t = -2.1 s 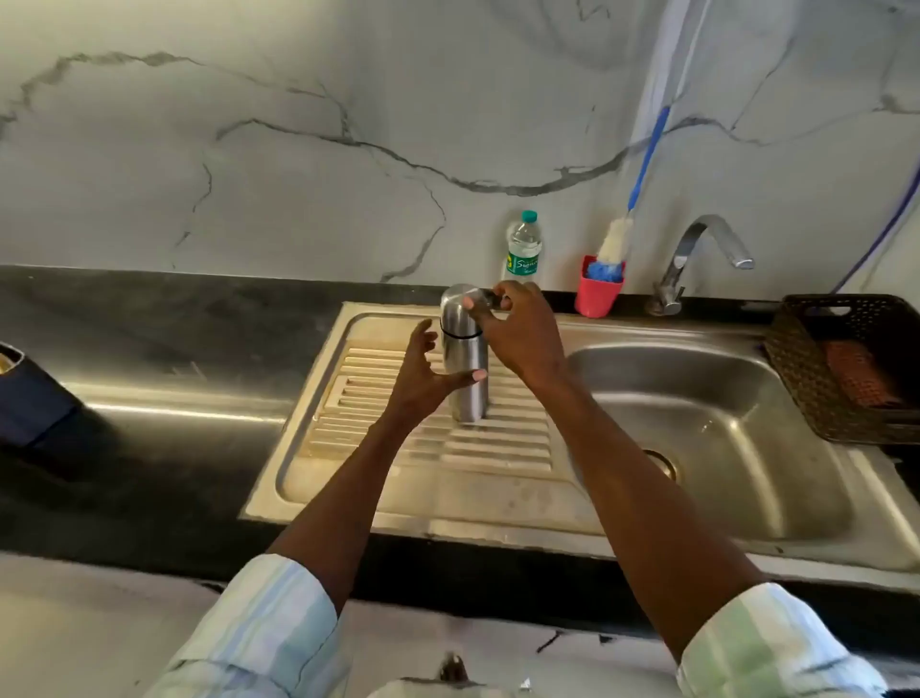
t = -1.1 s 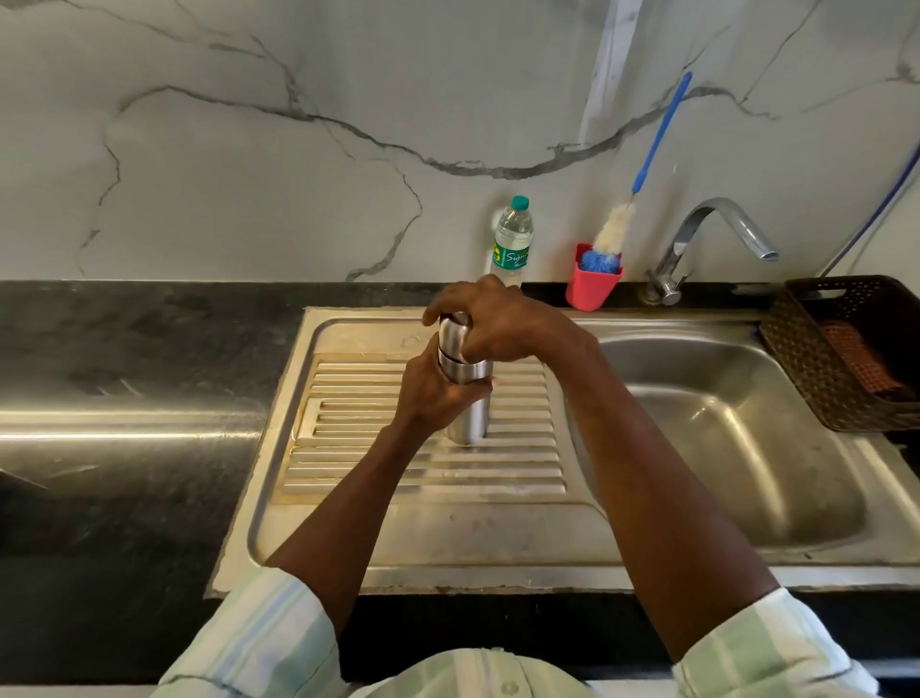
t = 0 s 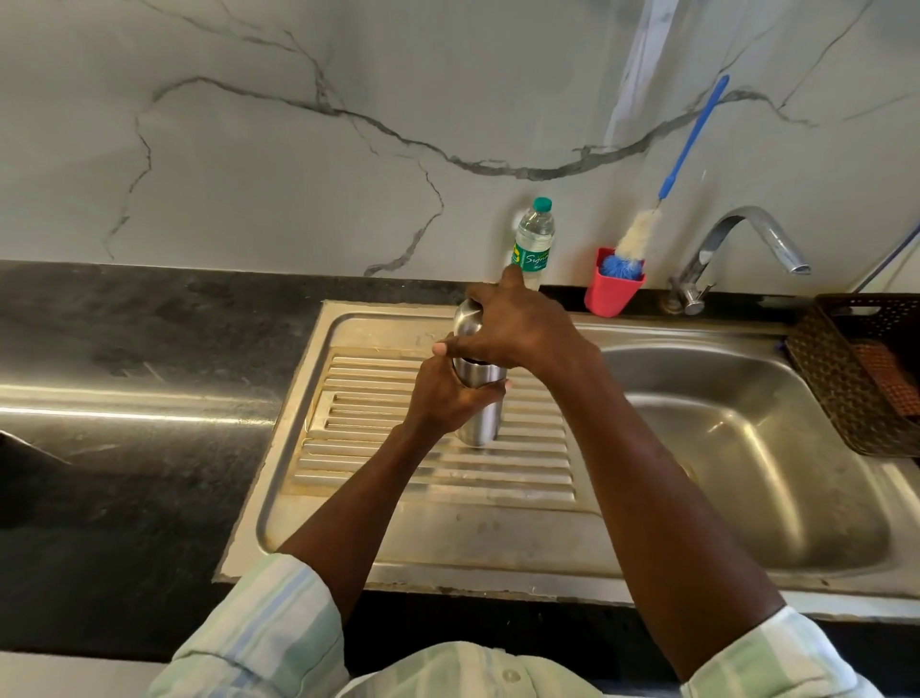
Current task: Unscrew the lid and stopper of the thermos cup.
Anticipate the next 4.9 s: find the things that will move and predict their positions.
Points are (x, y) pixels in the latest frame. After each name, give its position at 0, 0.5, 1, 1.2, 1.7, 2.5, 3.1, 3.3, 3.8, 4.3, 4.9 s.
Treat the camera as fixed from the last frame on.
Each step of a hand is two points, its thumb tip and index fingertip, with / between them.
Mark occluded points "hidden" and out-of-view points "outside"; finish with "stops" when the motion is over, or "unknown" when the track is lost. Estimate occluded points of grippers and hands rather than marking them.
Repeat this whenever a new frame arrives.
steel thermos lid: (474, 327) (475, 324) (474, 324) (471, 328) (480, 311) (510, 481) (512, 497) stops
left hand: (508, 379)/(483, 339) (510, 378)/(481, 336) (510, 380)/(485, 337) (507, 384)/(481, 340) (510, 383)/(482, 338) (467, 422)/(465, 378) (467, 422)/(468, 379) (467, 407)/(467, 366) (507, 398)/(479, 352) stops
right hand: (439, 342)/(467, 290) (438, 339)/(477, 285) (436, 346)/(468, 277) (465, 350)/(444, 290) (462, 339)/(486, 277) (500, 512)/(503, 458) (485, 513)/(501, 451) (504, 397)/(522, 388) (435, 329)/(485, 292) (449, 339)/(473, 311) (445, 344)/(481, 300)

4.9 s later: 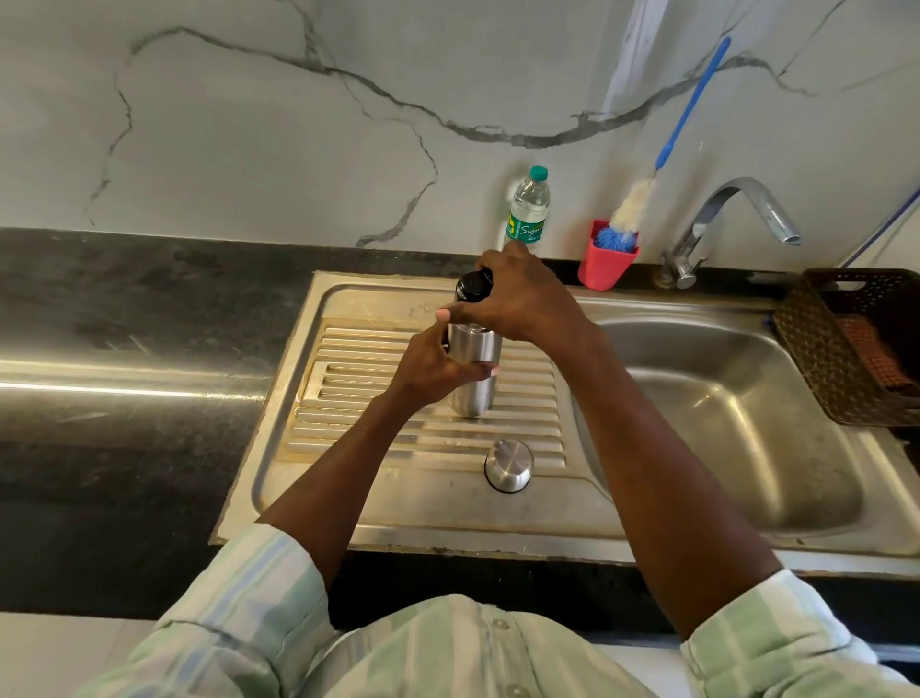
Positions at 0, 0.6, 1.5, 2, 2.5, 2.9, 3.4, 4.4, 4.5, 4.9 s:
right hand: (441, 309)/(476, 267) (480, 323)/(447, 268) (447, 308)/(467, 262) (442, 307)/(472, 269) (445, 307)/(466, 262) (438, 306)/(471, 256) (472, 328)/(446, 252) (479, 321)/(449, 255) (453, 319)/(462, 242) (480, 325)/(449, 260)

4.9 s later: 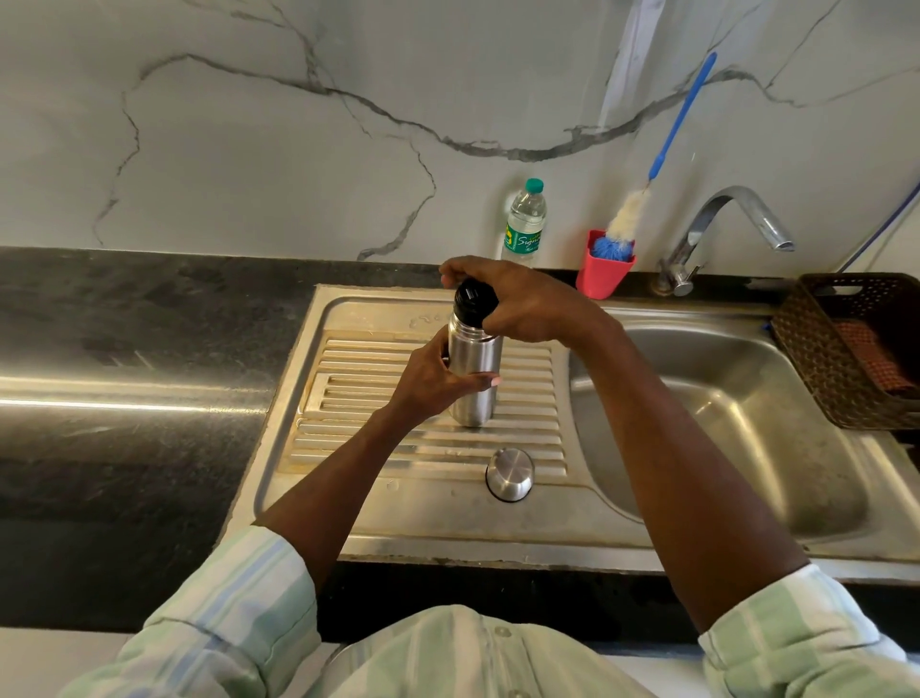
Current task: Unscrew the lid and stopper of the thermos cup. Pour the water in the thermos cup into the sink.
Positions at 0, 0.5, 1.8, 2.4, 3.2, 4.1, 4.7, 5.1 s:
stainless steel thermos body: (473, 374) (474, 370) (477, 360) (476, 361) (636, 373) (672, 433) (652, 438) (646, 442)
black thermos stopper: (474, 301) (480, 283) (435, 489) stops
left hand: (498, 380)/(475, 329) (502, 377)/(475, 325) (450, 390)/(457, 351) (499, 394)/(460, 332) (664, 389)/(632, 340) (708, 451)/(691, 409) (691, 456)/(670, 413) (683, 462)/(665, 418)
right hand: (478, 335)/(447, 272) (465, 316)/(464, 255) (430, 520)/(424, 461) (539, 370)/(535, 368) (705, 382)/(695, 379) (791, 416)/(772, 411) (775, 446)/(754, 436) (774, 455)/(753, 447)

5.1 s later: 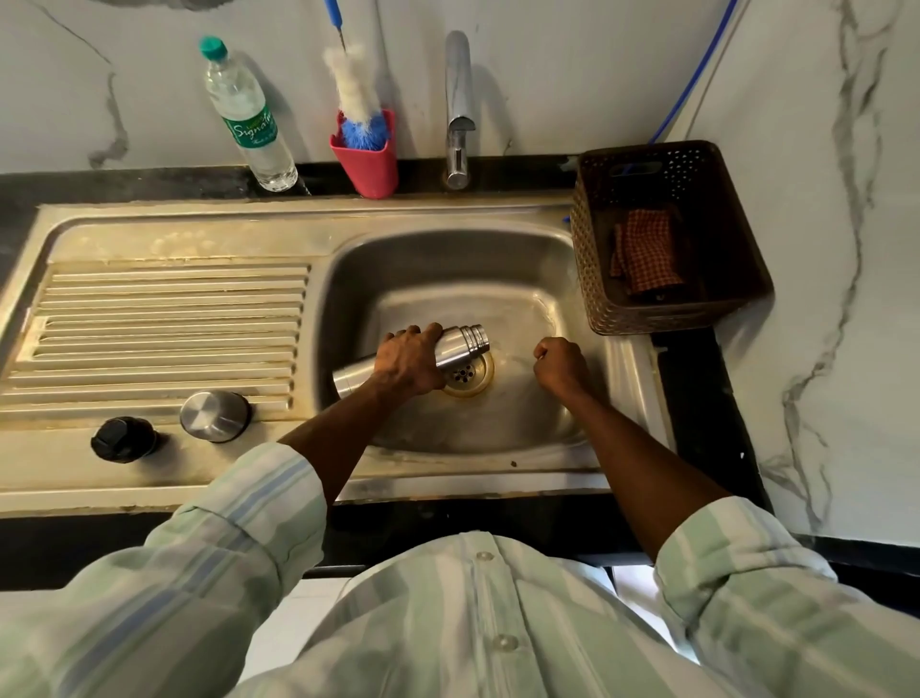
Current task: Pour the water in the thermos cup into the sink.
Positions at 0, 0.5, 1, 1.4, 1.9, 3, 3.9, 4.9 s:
stainless steel thermos body: (411, 361) (410, 364) (410, 362) (411, 356) (401, 343) (402, 332) (366, 330) (32, 262)
left hand: (446, 380)/(439, 333) (442, 384)/(438, 334) (439, 384)/(431, 333) (435, 379)/(434, 332) (442, 362)/(435, 331) (447, 354)/(436, 318) (399, 344)/(353, 294) (70, 293)/(42, 289)
right hand: (549, 364)/(538, 355) (547, 371)/(538, 371) (542, 368)/(534, 366) (538, 369)/(533, 369) (535, 369)/(529, 367) (531, 365)/(524, 364) (459, 333)/(441, 333) outside/(45, 183)

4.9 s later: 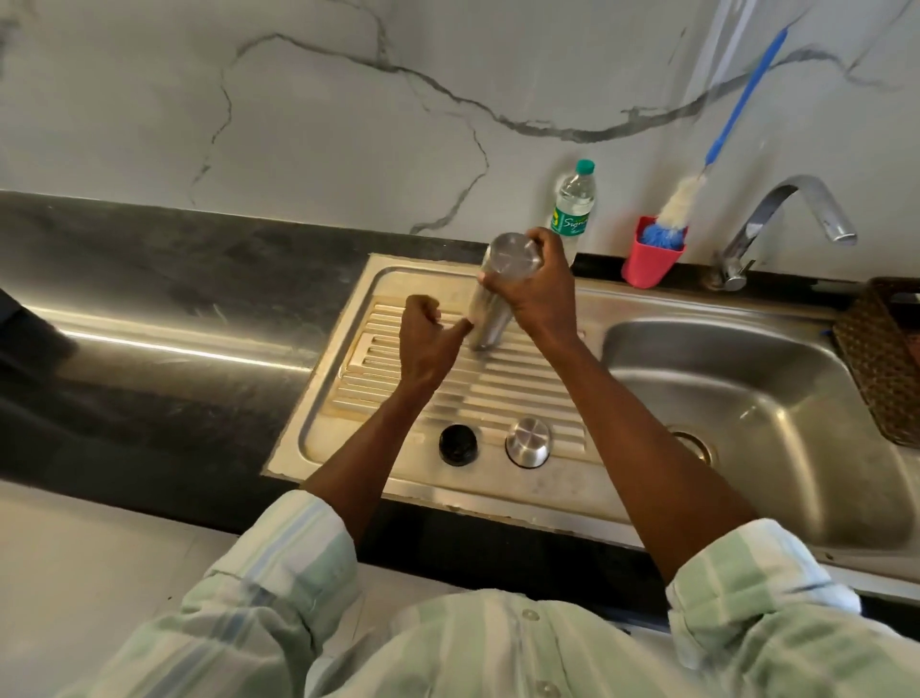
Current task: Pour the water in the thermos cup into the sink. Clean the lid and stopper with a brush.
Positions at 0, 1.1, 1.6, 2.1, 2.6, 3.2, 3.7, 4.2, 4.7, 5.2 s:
stainless steel thermos body: (497, 289) (443, 296) stops
blue and white bottle brush: (704, 171) (704, 171) (704, 171) (704, 171) (704, 171) (704, 169) (693, 162) (742, 100) (751, 117) (789, 161)
left hand: (471, 317)/(442, 311) (455, 324)/(430, 281) (423, 335)/(409, 314) (527, 353)/(528, 347) (649, 292)/(621, 241) (698, 273)/(631, 246) (683, 262)/(633, 241) (687, 264)/(634, 238) (655, 282)/(616, 235) (631, 270)/(642, 264)
right hand: (479, 276)/(522, 238) (483, 273)/(472, 290) (491, 306)/(484, 319) (580, 339)/(568, 331) (739, 243)/(733, 229) (679, 212)/(702, 185) (677, 203)/(689, 195) (718, 152)/(729, 143) (724, 161)/(740, 153) (746, 200)/(764, 186)

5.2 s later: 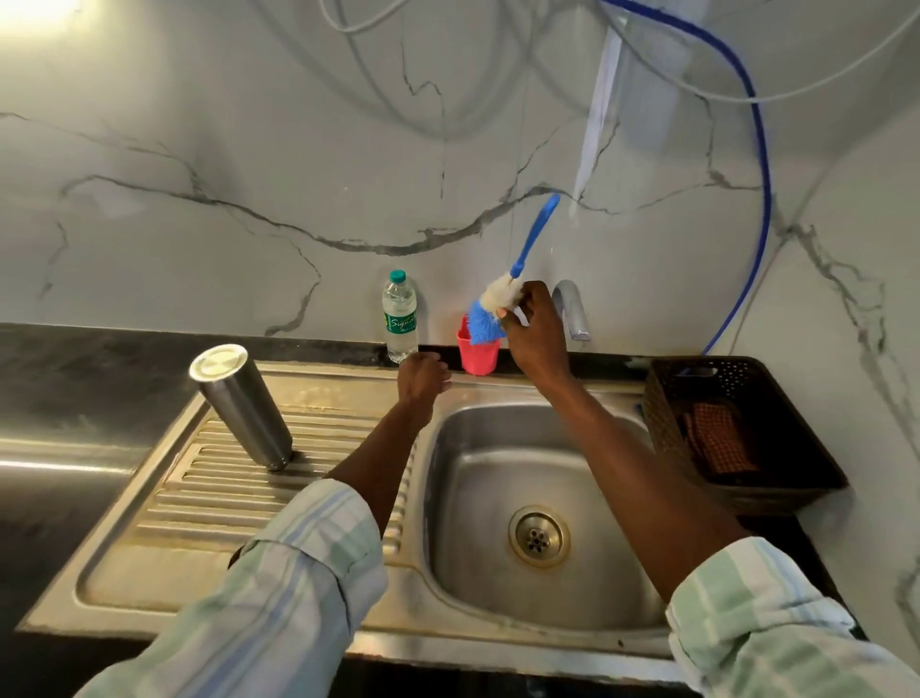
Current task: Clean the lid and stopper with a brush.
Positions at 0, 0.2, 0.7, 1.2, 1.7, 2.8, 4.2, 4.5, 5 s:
steel thermos lid: (341, 553) (341, 553) (341, 553) (341, 553) (333, 561) (415, 487) (431, 455) (427, 466) (432, 465)
blue and white bottle brush: (512, 278) (528, 315) (519, 394) (406, 543) (408, 594) (518, 557) (494, 604) (490, 553) (492, 551)
left hand: (436, 367)/(444, 361) (423, 393)/(433, 389) (379, 437)/(389, 433) (317, 470)/(330, 476) (336, 570)/(333, 514) (414, 465)/(423, 484) (421, 442)/(427, 456) (437, 439)/(440, 460) (442, 438)/(446, 457)
right hand: (495, 308)/(511, 295) (496, 351)/(508, 337) (501, 397)/(477, 389) (405, 497)/(402, 466) (393, 521)/(382, 528) (479, 542)/(482, 500) (454, 501)/(444, 513) (458, 513)/(458, 505) (460, 517)/(462, 506)

